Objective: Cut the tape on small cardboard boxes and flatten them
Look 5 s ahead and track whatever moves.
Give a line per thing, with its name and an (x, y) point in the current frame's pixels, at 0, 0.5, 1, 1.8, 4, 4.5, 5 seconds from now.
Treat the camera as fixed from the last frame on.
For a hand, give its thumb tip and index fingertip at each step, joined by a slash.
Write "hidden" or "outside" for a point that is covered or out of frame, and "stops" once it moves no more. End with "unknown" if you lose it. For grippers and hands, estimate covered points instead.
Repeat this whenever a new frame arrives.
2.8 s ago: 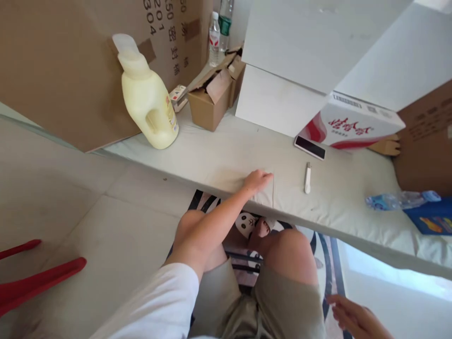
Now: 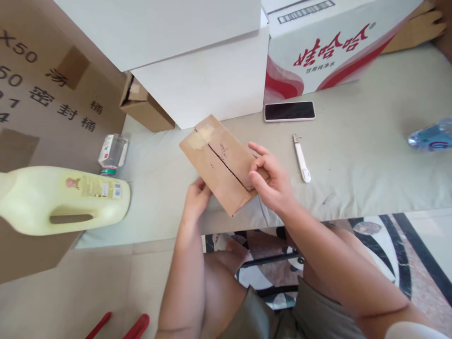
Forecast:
small brown cardboard box: (220, 164) (221, 186) (260, 203) (255, 217) (237, 163) (233, 161) (231, 160)
white utility knife: (302, 158) (296, 153) (357, 160) (282, 200) hidden hidden hidden
right hand: (250, 173)/(249, 176) (282, 162)/(283, 156) (336, 163)/(324, 142) (252, 199)/(245, 187) (263, 203)/(275, 157) (269, 183)/(290, 151) (272, 185)/(276, 162)

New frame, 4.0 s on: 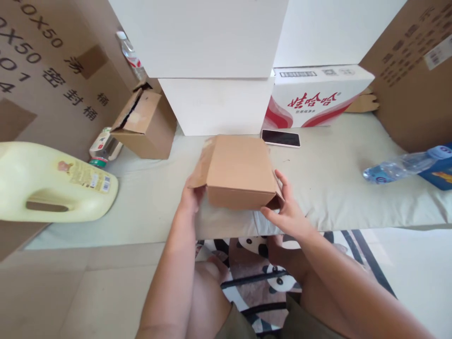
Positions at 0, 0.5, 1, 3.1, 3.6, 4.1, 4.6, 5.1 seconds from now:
small brown cardboard box: (239, 171) (235, 170) (233, 169) (234, 199) (263, 219) (233, 176) (348, 149) outside
right hand: (260, 207)/(272, 170) (266, 191)/(284, 168) (267, 194)/(271, 175) (283, 184)/(276, 175) unknown

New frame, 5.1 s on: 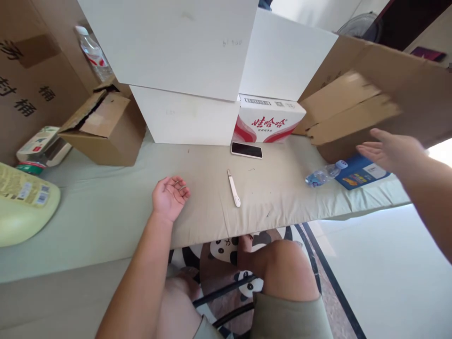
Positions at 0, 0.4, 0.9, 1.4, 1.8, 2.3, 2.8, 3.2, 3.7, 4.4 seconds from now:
small brown cardboard box: (106, 127) (106, 127) (106, 127) (116, 135) (168, 162) (192, 193) (201, 189) (212, 188) (198, 167) (213, 192)
left hand: (170, 179)/(178, 179) (162, 177)/(170, 178) (135, 182)/(131, 199) (140, 179)/(137, 195) (96, 202)/(101, 198) (148, 179)/(141, 170) (168, 171)/(160, 161) (175, 175)/(184, 170) (165, 177)/(178, 186) (197, 183)/(194, 173)
right hand: (364, 131)/(372, 137) (262, 166)/(261, 164) (130, 168)/(124, 154) (110, 161)/(114, 142) (176, 174)/(178, 160) (221, 189)/(208, 190) (228, 189)/(221, 190) (244, 193)/(239, 178) (239, 202)/(227, 189) (249, 191)/(234, 186)

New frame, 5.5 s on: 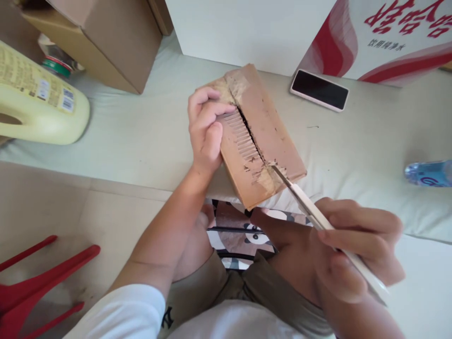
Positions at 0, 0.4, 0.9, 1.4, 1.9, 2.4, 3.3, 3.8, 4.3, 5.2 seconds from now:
small brown cardboard box: (256, 135) (256, 137) (260, 136) (260, 144) (251, 153) (251, 152) (255, 151) (207, 139) (228, 129) (251, 131)
white utility knife: (325, 226) (322, 238) (340, 212) (368, 172) (275, 135) (273, 132) (301, 150) (289, 104) (289, 104) hidden
left hand: (217, 121)/(233, 114) (219, 123)/(234, 115) (218, 123)/(232, 116) (226, 128)/(237, 107) (228, 131)/(241, 118) (228, 134)/(241, 117) (225, 132)/(237, 119) unknown
right hand: (339, 249)/(316, 241) (323, 249)/(305, 239) unknown

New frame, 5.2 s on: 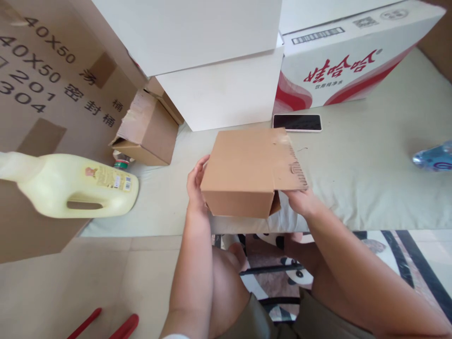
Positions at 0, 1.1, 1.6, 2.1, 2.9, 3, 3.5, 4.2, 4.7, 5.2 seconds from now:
small brown cardboard box: (251, 171) (259, 162) (252, 161) (251, 158) stops
left hand: (196, 165)/(207, 160) (225, 169)/(226, 164) (215, 166)/(221, 170) (216, 169)/(215, 169) (218, 167)/(212, 169) (218, 167)/(212, 168) (219, 168)/(210, 165) (217, 167)/(212, 166) (217, 166)/(214, 166) (211, 165)/(210, 165)
right hand: (275, 183)/(263, 179) (292, 167)/(285, 163) (274, 175)/(267, 176) (278, 172)/(270, 173) (276, 170)/(271, 170) (277, 170)/(270, 171) (277, 170)/(274, 174) (276, 170)/(273, 174) (277, 170)/(269, 169) (275, 171)/(276, 184)

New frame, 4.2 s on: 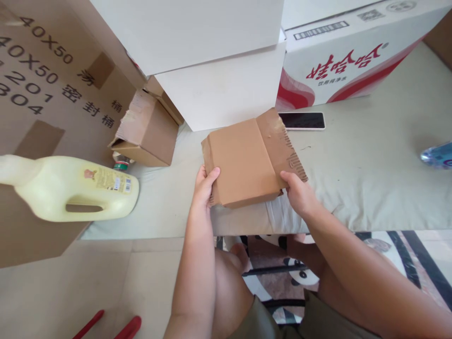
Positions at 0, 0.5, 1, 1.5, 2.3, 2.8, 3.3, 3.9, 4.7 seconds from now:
small brown cardboard box: (251, 158) (252, 158) (251, 158) (260, 152) (249, 150) (245, 183) (221, 164) (252, 162) outside
right hand: (280, 170)/(276, 174) (281, 170)/(272, 168) (278, 171)/(280, 184) (293, 161)/(291, 170) (274, 169)/(275, 177) (285, 174)/(283, 179) (295, 155)/(292, 152) (318, 166)/(316, 174) outside

